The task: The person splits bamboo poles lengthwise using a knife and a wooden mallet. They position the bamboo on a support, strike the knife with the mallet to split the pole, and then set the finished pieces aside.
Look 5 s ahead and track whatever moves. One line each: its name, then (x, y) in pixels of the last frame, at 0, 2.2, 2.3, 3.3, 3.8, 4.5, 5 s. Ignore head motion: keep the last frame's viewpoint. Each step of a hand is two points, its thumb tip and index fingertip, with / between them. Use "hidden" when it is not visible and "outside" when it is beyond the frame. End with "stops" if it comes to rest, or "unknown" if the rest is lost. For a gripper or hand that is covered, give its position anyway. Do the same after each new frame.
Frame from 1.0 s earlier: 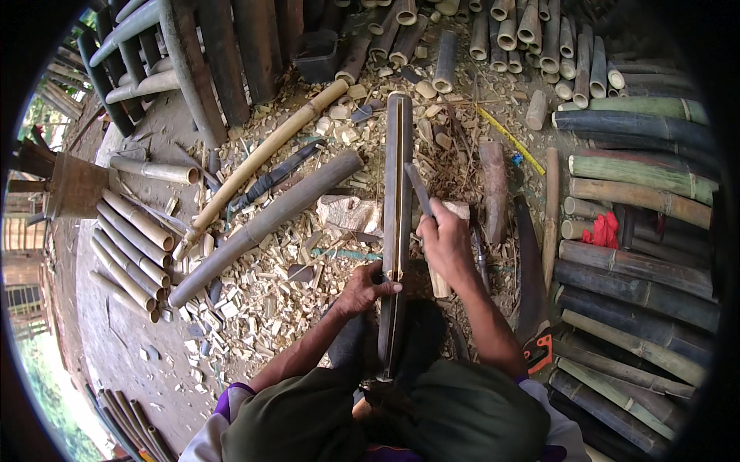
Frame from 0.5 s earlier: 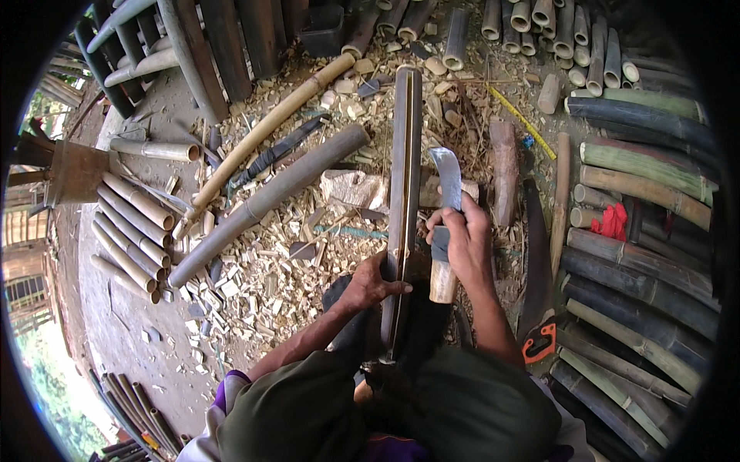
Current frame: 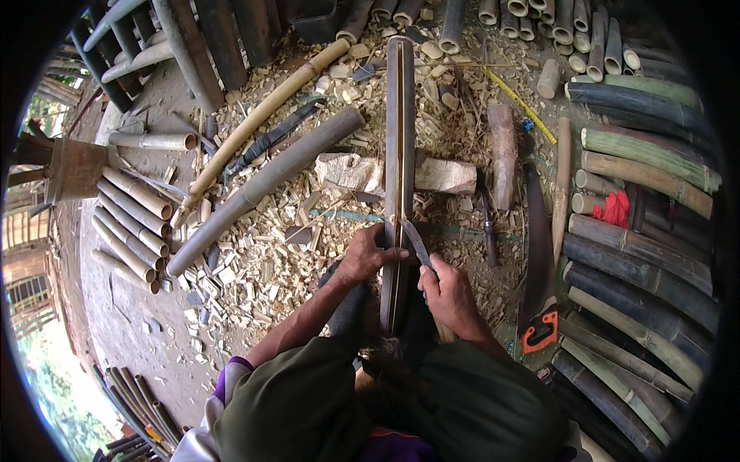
curved knife with wooden handle: (429, 273) (429, 278) (428, 280) (434, 277) (434, 149) (431, 229) (410, 166)
right hand: (423, 268)/(427, 270) (429, 256)/(419, 251) (428, 256)/(418, 252) (433, 253)/(424, 253) (436, 125)/(425, 127) (427, 217)/(428, 216) (403, 140)/(410, 134)

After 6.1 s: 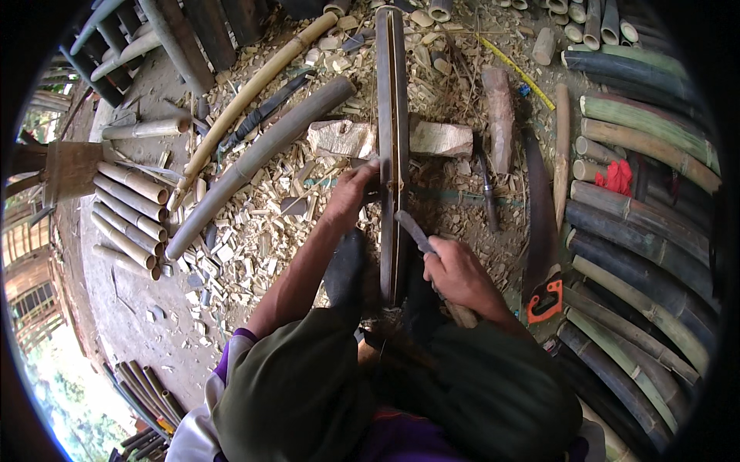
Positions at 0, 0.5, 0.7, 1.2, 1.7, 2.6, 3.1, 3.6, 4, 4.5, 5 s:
dark slit bamboo pole: (394, 156) (385, 47) (385, 11) (394, 11) (502, 100) (358, 66) (361, 85) (338, 53) (421, 74) (566, 175) (379, 67)
curved knife with wooden handle: (437, 263) (484, 226) (484, 218) (589, 176) hidden (440, 197) (437, 245) (456, 230) (439, 228) stops
left hand: (371, 162)/(387, 172) (408, 113)/(397, 85) (412, 103)/(394, 58) unknown
right hand: (429, 253)/(431, 255) (492, 212)/(478, 202) (495, 210)/(480, 197) (696, 198)/(662, 133) unknown

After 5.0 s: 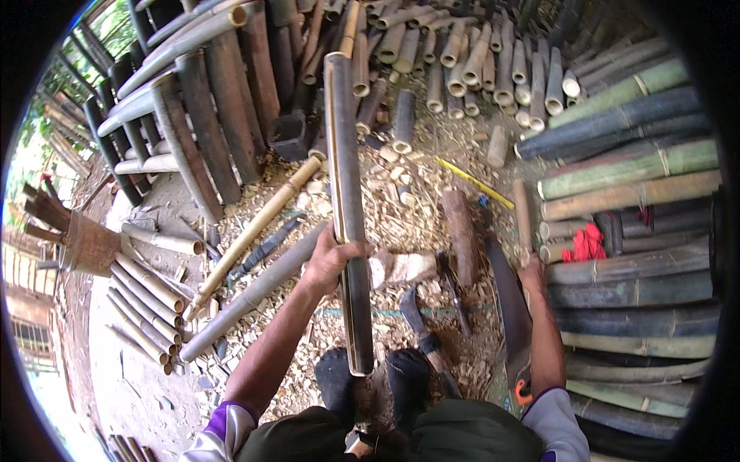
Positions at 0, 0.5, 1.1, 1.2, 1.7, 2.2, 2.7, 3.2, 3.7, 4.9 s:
dark slit bamboo pole: (349, 219) (346, 230) (367, 286) (366, 281) (371, 294) (377, 280) (386, 274) (504, 255) (646, 439) outside
tan bamboo stick: (525, 237) (633, 192) (566, 188) (554, 192) (558, 188) (551, 158) (522, 164) (674, 128) hidden hidden
left hand: (368, 247)/(360, 229) (313, 312)/(315, 279) (289, 355)/(296, 328) (289, 357)/(295, 329) (290, 366)/(293, 339) (304, 364)/(307, 333) (317, 359)/(321, 326) (389, 353)/(400, 305) (506, 382)/(531, 261) (401, 303)/(411, 262)
right hand: (520, 267)/(528, 255) (634, 166)/(643, 162) (645, 153)/(633, 150) (635, 149)/(624, 147) (633, 119)/(621, 118) (596, 126)/(564, 101) (576, 109)/(553, 108) (637, 213)/(599, 161) unknown

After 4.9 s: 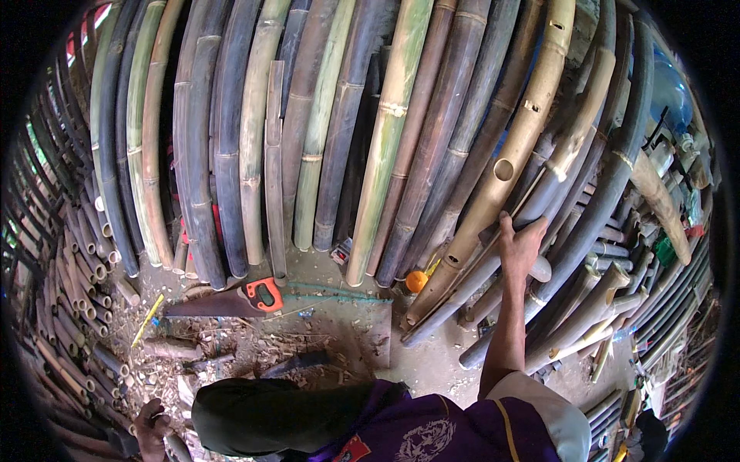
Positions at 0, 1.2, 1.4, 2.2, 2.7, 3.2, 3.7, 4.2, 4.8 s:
dark slit bamboo pole: (483, 268) (441, 216) (443, 215) hidden hidden hidden hidden hidden hidden
tan bamboo stick: (569, 150) (498, 81) (497, 89) hidden hidden hidden hidden hidden hidden
grey-brown bamboo pole: outside outside outside outside outside outside (165, 442) (199, 422) (206, 417)
pale wooden support block: (187, 390) (187, 390) (187, 390) (187, 390) (187, 390) (180, 420) (147, 453) stops
left hand: (165, 417)/(155, 402) (170, 430)/(159, 414) (169, 435)/(159, 417) (199, 432)/(186, 424) outside outside (173, 434)/(171, 428) (218, 415)/(225, 425) (218, 413)/(224, 419)
right hand: (505, 217)/(535, 219) (467, 132)/(505, 118) (463, 138)/(500, 128) (238, 262)/(238, 244) (233, 425)/(228, 422) (181, 417)/(178, 417) (171, 377)/(170, 368) (248, 428)/(241, 411) (246, 425)/(240, 409)

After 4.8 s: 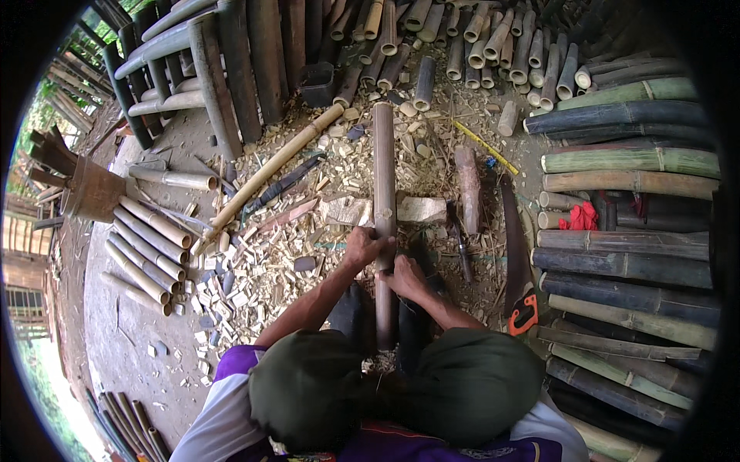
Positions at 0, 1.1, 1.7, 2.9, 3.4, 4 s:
wooden-handled chisel: (462, 248) (438, 242) (398, 150) (406, 154) (409, 161) (382, 164)
wooden log mallet: (468, 188) (468, 188) (473, 190) (483, 152) (480, 155) (399, 102)
left hand: (391, 241)/(380, 242) (416, 232)/(432, 201) (413, 156)/(417, 154) (429, 152)/(422, 161) (437, 159)/(423, 175) (403, 150)/(399, 164)
right hand: (378, 276)/(395, 267) (444, 239)/(438, 259) (468, 200)/(486, 190) (481, 184)/(489, 159) (476, 189)/(488, 156) (427, 133)/(414, 71)

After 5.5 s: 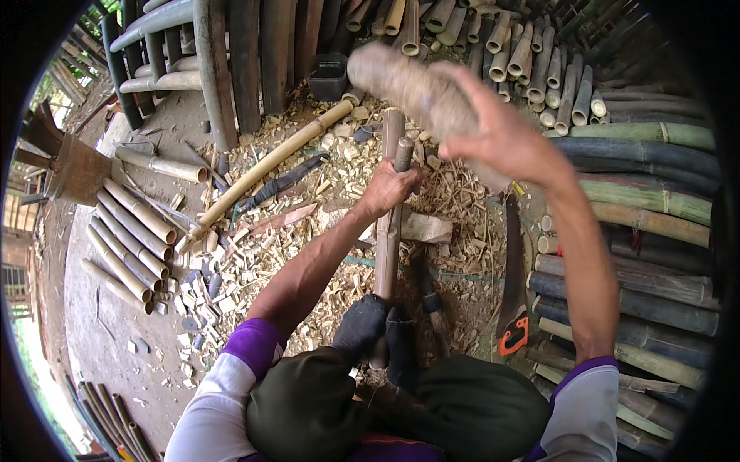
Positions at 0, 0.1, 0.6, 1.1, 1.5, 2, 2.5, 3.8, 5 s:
wooden-handled chisel: (400, 179) (402, 181) (400, 269) (435, 178) (435, 187) (436, 189) (435, 190) (433, 191) (424, 188)
wooden log mallet: (434, 106) (460, 63) (482, 178) (495, 201) (508, 205) (506, 205) (507, 205) (621, 164) (484, 158)
left hand: (423, 173)/(417, 186) (425, 174)/(420, 185) (418, 237)/(418, 242) (470, 166)/(462, 173) (471, 186)/(458, 188) (475, 193)/(461, 194) (471, 192)/(459, 195) (462, 198)/(458, 195) (454, 192)/(449, 195)
right hand: (446, 153)/(437, 84) (456, 124)/(454, 45) (476, 208)/(496, 169) (493, 231)/(508, 197) (503, 231)/(517, 208) (504, 230)/(521, 204) (505, 230)/(523, 205) (601, 187)/(610, 165) (490, 205)/(506, 144)

